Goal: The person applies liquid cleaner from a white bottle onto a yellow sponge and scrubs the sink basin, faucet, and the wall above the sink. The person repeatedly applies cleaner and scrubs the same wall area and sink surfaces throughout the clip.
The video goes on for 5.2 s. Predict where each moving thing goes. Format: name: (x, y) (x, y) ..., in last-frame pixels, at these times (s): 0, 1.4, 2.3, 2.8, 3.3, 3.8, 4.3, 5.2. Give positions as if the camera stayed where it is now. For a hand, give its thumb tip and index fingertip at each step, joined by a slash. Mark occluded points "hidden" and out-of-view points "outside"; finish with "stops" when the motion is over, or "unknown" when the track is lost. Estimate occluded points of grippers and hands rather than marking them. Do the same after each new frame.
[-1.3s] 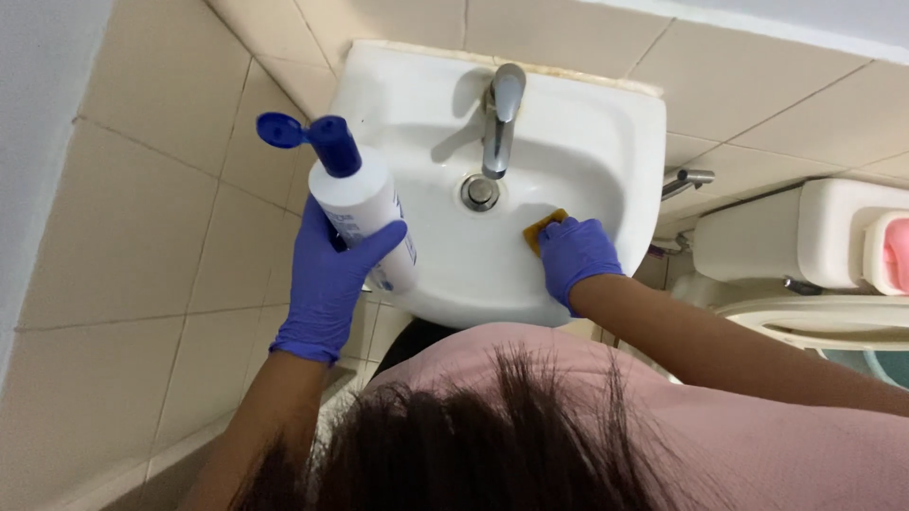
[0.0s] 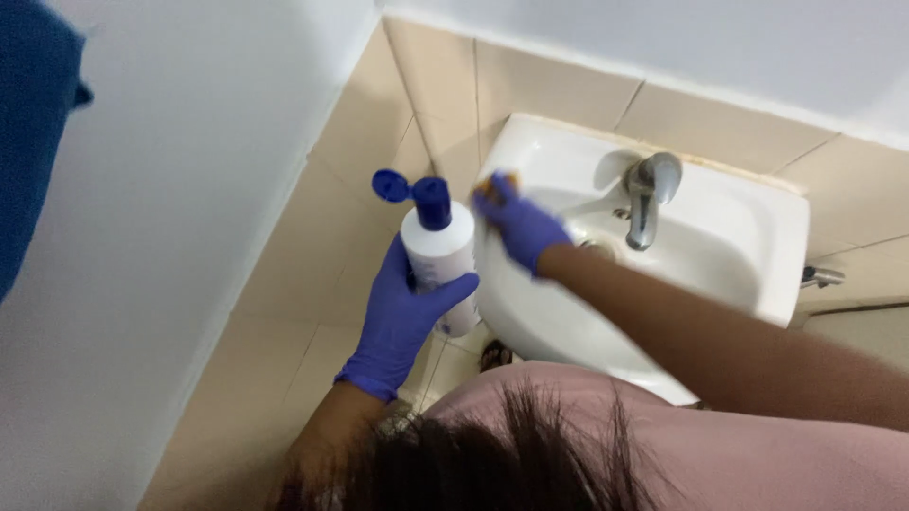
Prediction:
white cleaner bottle with blue cap: (443, 258) (641, 253) (622, 253) (639, 243) (679, 215) (686, 226) (679, 225) (691, 231)
yellow and green sponge: (496, 189) (710, 284) (716, 263) (738, 245) (907, 87) outside outside outside
left hand: (481, 280)/(429, 225) (680, 285)/(665, 219) (662, 304)/(667, 208) (685, 285)/(644, 205) (726, 238)/(706, 174) (735, 254)/(713, 184) (722, 254)/(701, 184) (733, 263)/(715, 204)
right hand: (496, 218)/(475, 187) (735, 268)/(678, 242) (724, 238)/(711, 241) (750, 224)/(728, 223) outside outside outside outside

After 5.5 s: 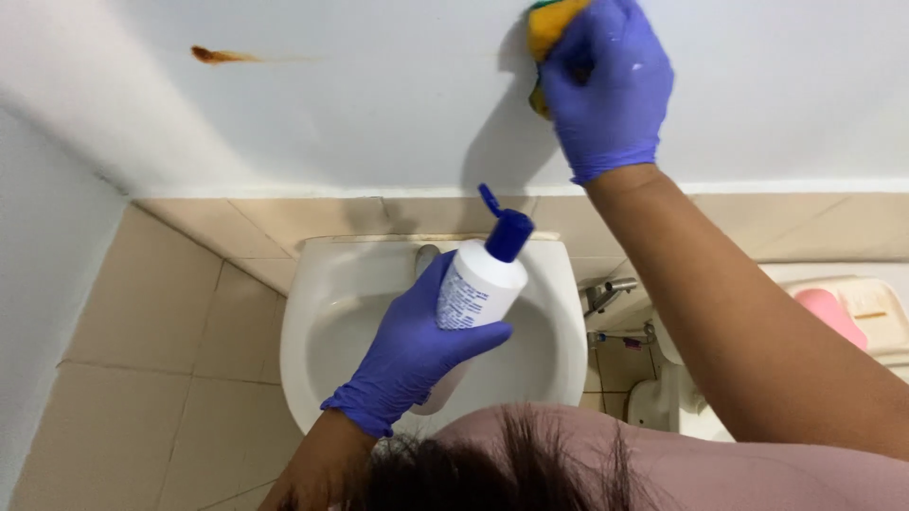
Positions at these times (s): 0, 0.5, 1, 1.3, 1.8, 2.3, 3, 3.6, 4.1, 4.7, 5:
white cleaner bottle with blue cap: (467, 307) (467, 307) (471, 306) (467, 303) (471, 302) (475, 305) (474, 302) (477, 303) (479, 303) (474, 295) (480, 290)
yellow and green sponge: (550, 43) (544, 50) (548, 47) (619, 39) (580, 38) (615, 33) (606, 53) (586, 85) (571, 114) (641, 47) (589, 82)
left hand: (505, 331)/(484, 266) (503, 331)/(478, 262) (507, 328)/(482, 259) (503, 328)/(482, 258) (509, 325)/(485, 256) (512, 327)/(490, 260) (511, 325)/(488, 256) (512, 326)/(487, 255) (514, 328)/(488, 254) (511, 320)/(485, 246) (517, 318)/(492, 245)
right hand: (576, 61)/(586, 60) (556, 64)/(568, 63) (572, 67)/(582, 65) (625, 57)/(650, 59) (598, 59)/(619, 59) (631, 50)/(655, 48) (635, 36)/(664, 35) (604, 92)/(619, 92) (582, 127)/(593, 122) (667, 16)/(690, 31) (608, 94)/(619, 95)

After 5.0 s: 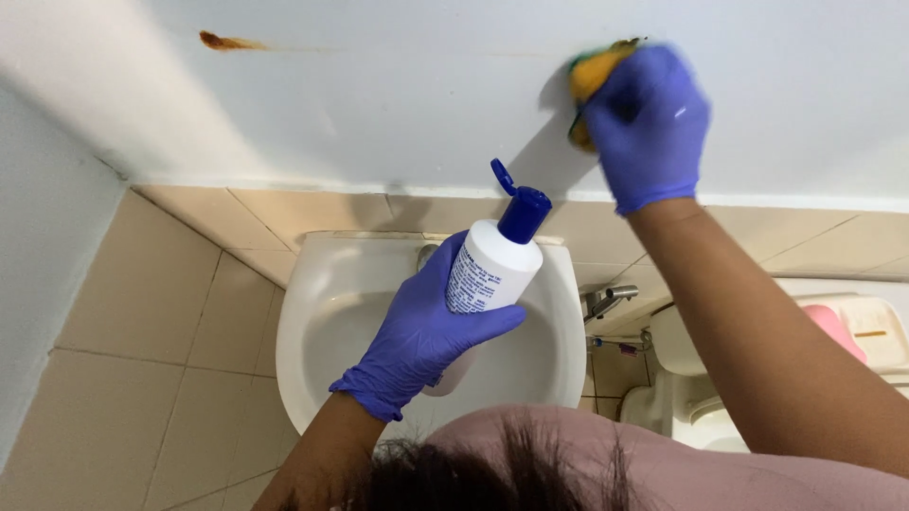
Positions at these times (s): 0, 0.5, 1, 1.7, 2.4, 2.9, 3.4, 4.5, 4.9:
white cleaner bottle with blue cap: (481, 288) (491, 289) (482, 290) (434, 291) (429, 281) (419, 279) (394, 260) (371, 252) (375, 255)
yellow and green sponge: (592, 82) (619, 65) (640, 51) (668, 56) (520, 52) (574, 54) (608, 90) (344, 59) (361, 46)
left hand: (519, 315)/(494, 243) (529, 312)/(503, 239) (522, 316)/(498, 241) (474, 313)/(448, 247) (463, 301)/(438, 234) (457, 298)/(435, 230) (430, 274)/(393, 209) (409, 254)/(377, 214) (408, 260)/(376, 216)
right hand: (611, 94)/(622, 95) (621, 90)/(636, 87) (648, 77)/(664, 76) (662, 73)/(681, 69) (554, 40)/(563, 49) (580, 85)/(596, 69) (597, 113)/(617, 98) (389, 75)/(364, 56) (406, 87)/(384, 44)

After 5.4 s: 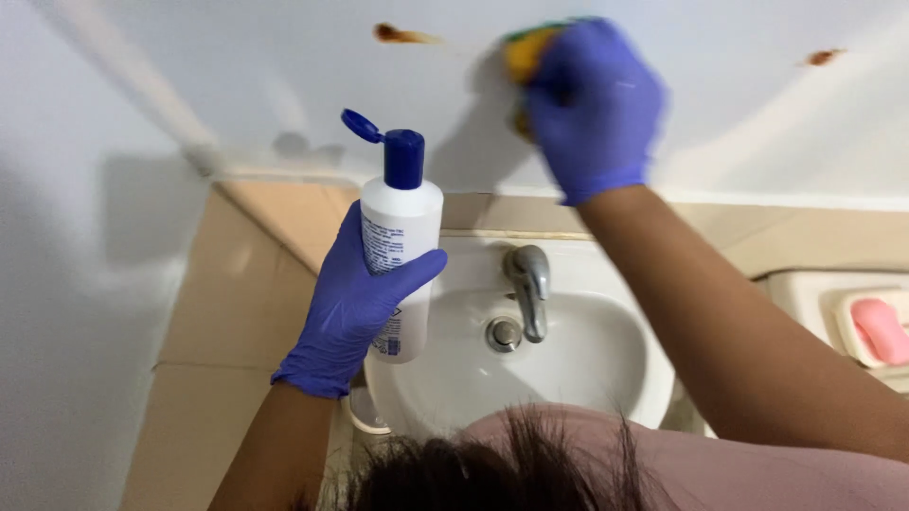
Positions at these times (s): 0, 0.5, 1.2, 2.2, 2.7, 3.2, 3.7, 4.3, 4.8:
white cleaner bottle with blue cap: (401, 250) (456, 247) (503, 247) (511, 245) (518, 245) (525, 238) (529, 237) (532, 233) (530, 229)
yellow and green sponge: (530, 65) (774, 74) (696, 82) (626, 69) (651, 76) (676, 67) (692, 89) (659, 75) (643, 59)
left hand: (441, 256)/(410, 212) (499, 259)/(464, 202) (541, 269)/(513, 210) (545, 268)/(515, 203) (554, 267)/(523, 204) (563, 260)/(534, 199) (569, 255)/(537, 190) (572, 251)/(542, 191) (573, 248)/(540, 190)
right hand: (534, 93)/(540, 69) (763, 87)/(799, 85) (708, 60)/(743, 69) (648, 64)/(666, 69) (672, 56)/(697, 67) (684, 78)/(709, 83) (693, 104)/(715, 107) (661, 95)/(686, 87) (654, 87)/(681, 83)

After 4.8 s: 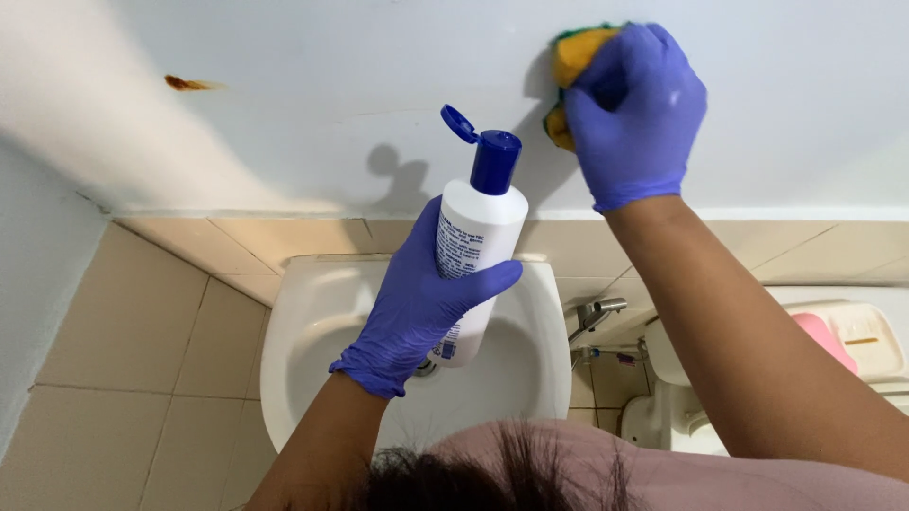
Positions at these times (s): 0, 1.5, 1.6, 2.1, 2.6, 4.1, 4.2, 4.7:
white cleaner bottle with blue cap: (474, 253) (472, 258) (470, 264) (462, 274) (410, 395) (383, 418) (382, 418) (389, 437)
yellow and green sponge: (574, 71) (588, 69) (591, 69) (531, 299) (513, 329) (440, 298) (478, 319) (428, 353)
left hand: (515, 270)/(484, 210) (509, 275)/(479, 215) (508, 277)/(478, 218) (498, 295)/(468, 227) (447, 420)/(421, 347) (412, 439)/(383, 379) (418, 439)/(383, 376) (430, 443)/(394, 377)
right hand: (589, 96)/(613, 91) (609, 71)/(623, 82) (605, 71)/(625, 75) (507, 280)/(508, 262) (516, 325)/(505, 306) (442, 264)/(450, 288) (481, 278)/(471, 310) (419, 347)/(419, 330)

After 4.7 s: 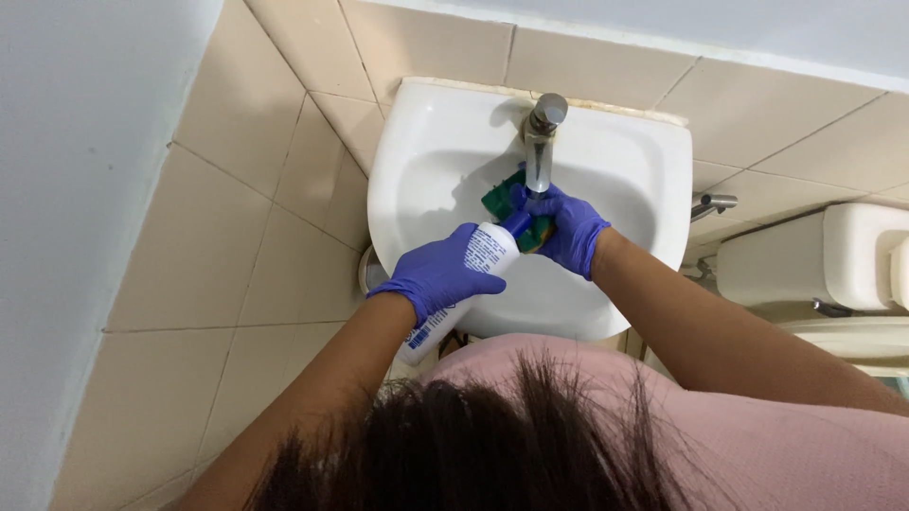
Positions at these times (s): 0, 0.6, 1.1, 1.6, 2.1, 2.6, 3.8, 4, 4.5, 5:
white cleaner bottle with blue cap: (469, 277) (465, 273) (466, 270) (470, 266) (473, 263) (487, 256) (469, 244) (478, 235) (485, 223) (486, 220)
yellow and green sponge: (517, 209) (515, 208) (530, 226) (548, 214) (570, 200) (640, 137) (610, 142) (684, 106) outside outside
left hand: (518, 287)/(477, 225) (506, 287)/(473, 222) (508, 285)/(474, 222) (513, 281)/(477, 218) (513, 279)/(480, 216) (524, 277)/(493, 208) (510, 263)/(477, 197) (520, 260)/(488, 192) (513, 253)/(497, 185) (519, 239)/(498, 175)
right hand: (510, 200)/(511, 184) (509, 197)/(517, 190) (518, 205)/(522, 213) (509, 196)/(514, 207) (568, 169)/(567, 175) (642, 102)/(661, 104) (619, 103)/(611, 113) (687, 83)/(712, 103) outside outside

